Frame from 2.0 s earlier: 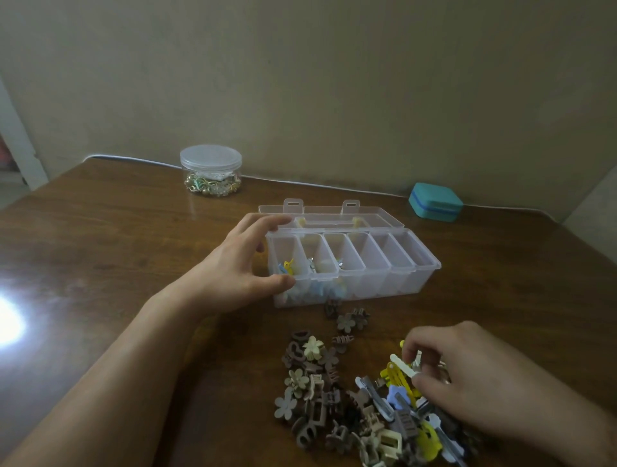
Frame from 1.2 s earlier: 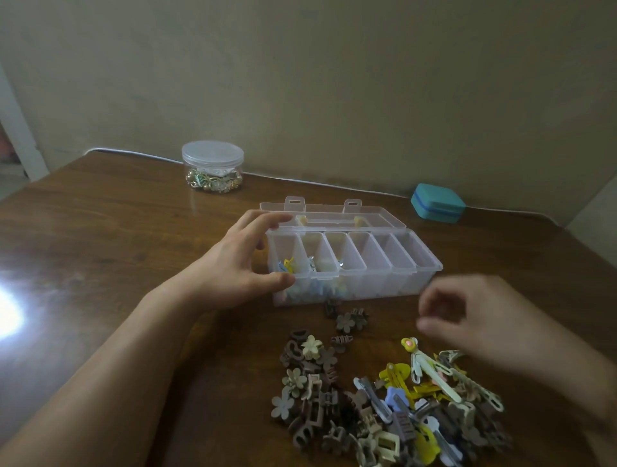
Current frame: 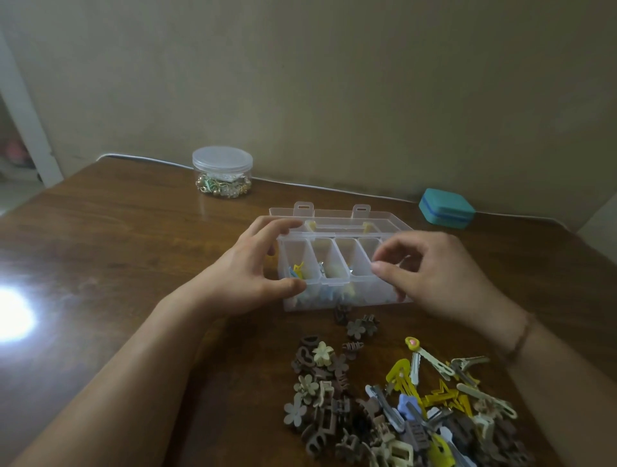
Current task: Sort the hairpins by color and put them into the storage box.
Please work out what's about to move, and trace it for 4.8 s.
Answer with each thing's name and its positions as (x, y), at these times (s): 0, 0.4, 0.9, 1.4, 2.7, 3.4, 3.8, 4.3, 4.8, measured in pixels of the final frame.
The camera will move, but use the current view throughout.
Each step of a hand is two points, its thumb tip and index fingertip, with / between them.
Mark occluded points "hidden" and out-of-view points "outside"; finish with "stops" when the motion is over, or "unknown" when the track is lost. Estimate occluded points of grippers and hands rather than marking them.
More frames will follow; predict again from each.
pale clip with yellow and pink ornament: (420, 350) (421, 351) (352, 254) (347, 261) stops
white toothed hair clip: (415, 368) (415, 368) (415, 368) (416, 381) hidden hidden hidden hidden hidden
yellow snap hair clip: (407, 385) (407, 385) (407, 385) (407, 385) (405, 391) (402, 358) (304, 253) (296, 270) (296, 270)
yellow oval hair clip: (397, 372) (397, 372) (397, 372) (397, 372) (397, 372) (397, 372) (397, 372) (393, 374) (349, 273)
right hand: (369, 265)/(371, 264) (424, 366)/(423, 350) (354, 253)/(363, 251) (415, 393)/(407, 386) (395, 376)/(392, 380) (398, 345)/(391, 346) (312, 230)/(312, 223) (390, 378)/(373, 364) (350, 281)/(354, 269)

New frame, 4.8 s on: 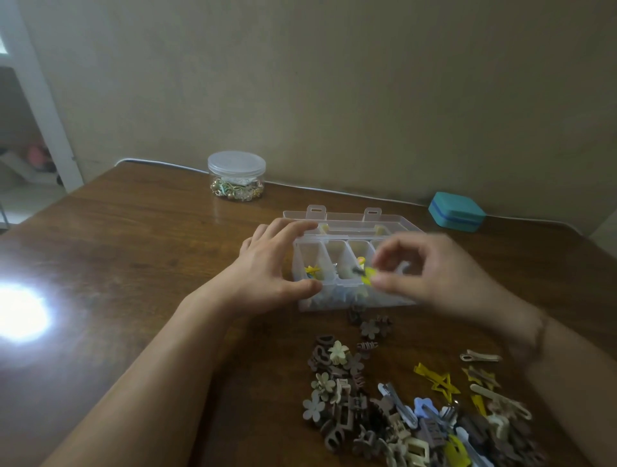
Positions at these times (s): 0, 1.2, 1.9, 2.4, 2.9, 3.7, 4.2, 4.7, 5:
yellow oval hair clip: (366, 274) (313, 271) stops
long pale blue hair clip: (399, 405) (384, 333) (311, 258) stops
periwinkle flower hair clip: (425, 408) (425, 408) (425, 408) (430, 419) (381, 250) (336, 264) stops
small light blue metal hair clip: (449, 414) (449, 414) (449, 414) (449, 414) (449, 414) (436, 401) (370, 257) (365, 270) (365, 270)
yellow star hair clip: (437, 380) (437, 380) (437, 380) (437, 380) (437, 380) (437, 380) (437, 380) (437, 372) (428, 354)
right hand: (367, 282)/(370, 270) (379, 324)/(375, 319) (406, 264)/(399, 254) (430, 429)/(398, 396) (372, 250)/(372, 246) (422, 414)/(398, 376) (374, 244)/(374, 236) (416, 383)/(405, 352) (409, 350)/(395, 330)

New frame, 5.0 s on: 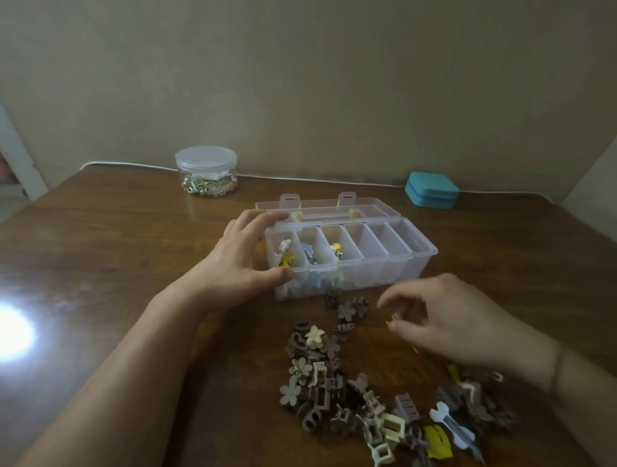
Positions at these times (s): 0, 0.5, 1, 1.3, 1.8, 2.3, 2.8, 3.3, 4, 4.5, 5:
yellow star hair clip: (399, 329) (314, 254) stops
short cream hair clip: (455, 327) (455, 327) (455, 327) (442, 318) (286, 245) hidden hidden hidden hidden hidden hidden
yellow star clip with metal back: (453, 345) (453, 345) (453, 345) (453, 345) (449, 339) (446, 334) (378, 261) (287, 261) stops
straight yellow hair clip: (454, 374) (454, 374) (454, 374) (454, 374) (454, 374) (454, 374) (454, 374) (454, 374) (449, 366) (379, 286) (281, 258)
right hand: (383, 327)/(369, 310) (327, 221)/(321, 215) (464, 315)/(450, 295) (440, 321)/(438, 318) (287, 236)/(289, 230) (428, 319)/(415, 301) (363, 248)/(365, 249) (337, 236)/(337, 234) (429, 340)/(433, 344) (371, 264)/(373, 273) (326, 214)/(336, 211)

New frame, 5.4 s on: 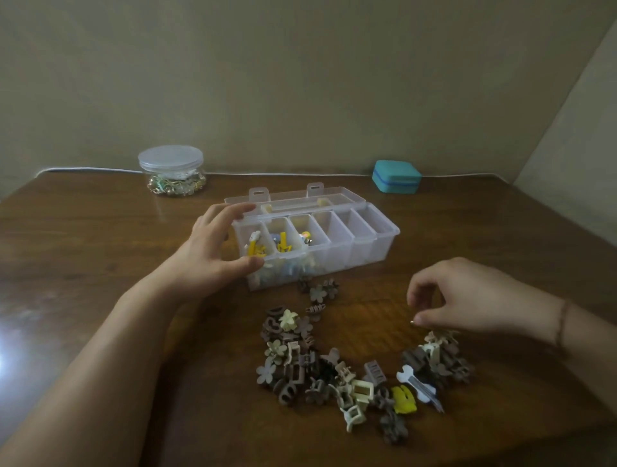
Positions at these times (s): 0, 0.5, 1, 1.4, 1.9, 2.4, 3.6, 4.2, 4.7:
long cream hair clip: (417, 323) (316, 220) hidden hidden hidden hidden hidden hidden hidden
pale blue bone-shaped hair clip: (416, 383) (416, 383) (416, 383) (416, 385) (410, 360) (393, 350) (307, 236) stops
wide yellow hair clip: (403, 399) (403, 399) (403, 399) (403, 399) (403, 399) (403, 399) (403, 399) (393, 338) hidden
left hand: (262, 259)/(258, 205) (262, 258)/(257, 202) (262, 256)/(254, 200) (262, 259)/(258, 205) (261, 260)/(258, 206) (262, 258)/(259, 204) (260, 258)/(258, 208) (262, 258)/(262, 210) (280, 251)/(269, 211)
right hand: (409, 324)/(403, 311) (306, 205)/(306, 199) (332, 289)/(324, 278) (431, 416)/(423, 392) (422, 375)/(424, 368) (417, 348)/(407, 348) (406, 281)/(402, 278) (403, 348)/(390, 335) (337, 204)/(335, 203)

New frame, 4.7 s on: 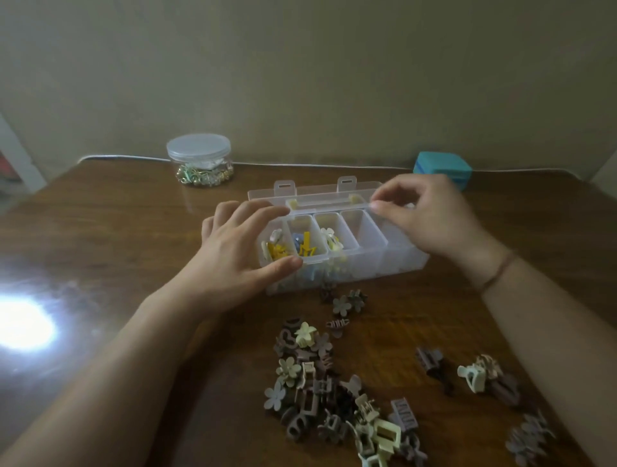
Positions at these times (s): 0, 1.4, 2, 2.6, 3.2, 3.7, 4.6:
gray flower claw clip: (341, 305) (341, 305) (373, 242) (352, 261) hidden hidden hidden
dark flower claw clip: (356, 299) (356, 299) (356, 299) (349, 313) (353, 255) (350, 258) hidden
small mauve wavy claw clip: (337, 324) (337, 324) (337, 324) (337, 324) (337, 324) (348, 307) hidden
left hand: (299, 256)/(291, 208) (313, 257)/(295, 214) (309, 265)/(299, 216) stops
right hand: (369, 203)/(367, 202) (384, 243)/(374, 222) (377, 257)/(370, 235) (355, 326)/(325, 308) (358, 274)/(347, 247) (351, 312)/(332, 299) (341, 329)/(314, 305)

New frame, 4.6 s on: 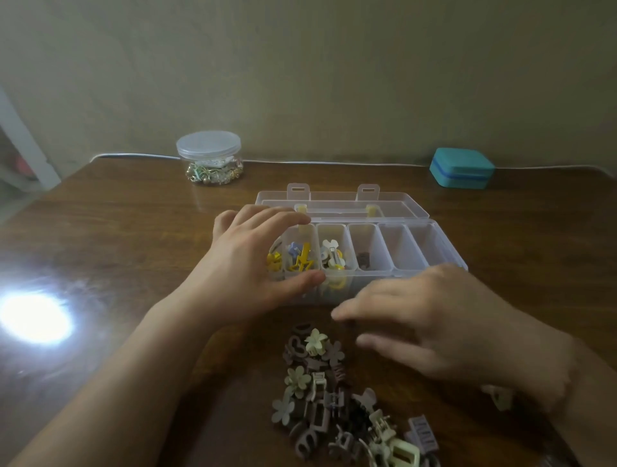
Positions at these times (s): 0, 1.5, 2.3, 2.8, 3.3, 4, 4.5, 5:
small reddish brown claw clip: (337, 375) (337, 375) (351, 352) (373, 238) (368, 261) hidden hidden hidden
beige rectangular claw clip: (317, 386) (317, 386) (317, 386) (317, 386) (317, 386) (317, 386) (312, 385) (337, 345)
right hand: (356, 340)/(327, 312) (370, 360)/(341, 356) (370, 341)/(350, 328) (379, 253)/(371, 224) (352, 354)/(315, 329) (380, 244)/(367, 219) (331, 385)/(296, 369) (348, 345)/(330, 332)

